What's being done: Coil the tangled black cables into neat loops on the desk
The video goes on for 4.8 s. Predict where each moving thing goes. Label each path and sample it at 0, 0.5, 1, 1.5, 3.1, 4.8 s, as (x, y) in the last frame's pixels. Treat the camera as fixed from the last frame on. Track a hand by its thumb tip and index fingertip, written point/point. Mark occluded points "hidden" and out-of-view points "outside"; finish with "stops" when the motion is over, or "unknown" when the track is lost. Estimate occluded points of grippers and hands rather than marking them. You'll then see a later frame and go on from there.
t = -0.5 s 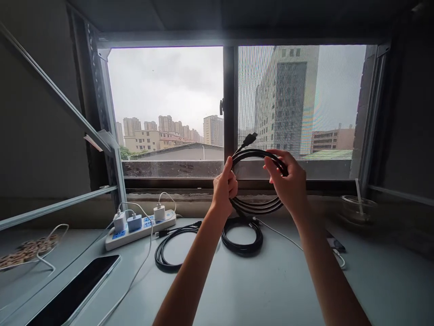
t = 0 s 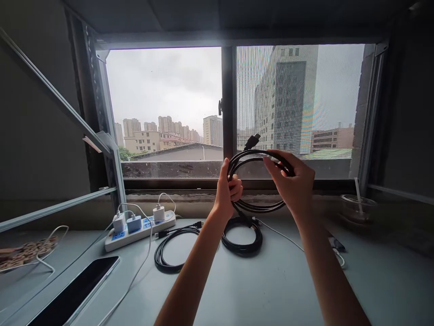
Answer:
coiled black cable: (258, 181) (257, 182) (253, 184) (244, 186) (243, 199) (243, 231)
left hand: (229, 159)/(227, 186) (231, 159)/(232, 180) (241, 162)/(243, 160) (239, 166)/(237, 170) (239, 180)/(233, 190) (233, 220)/(228, 217)
right hand: (266, 159)/(267, 154) (267, 160)/(264, 149) (266, 160)/(269, 149) (254, 164)/(257, 154) (252, 173)/(253, 175) (251, 219)/(254, 218)

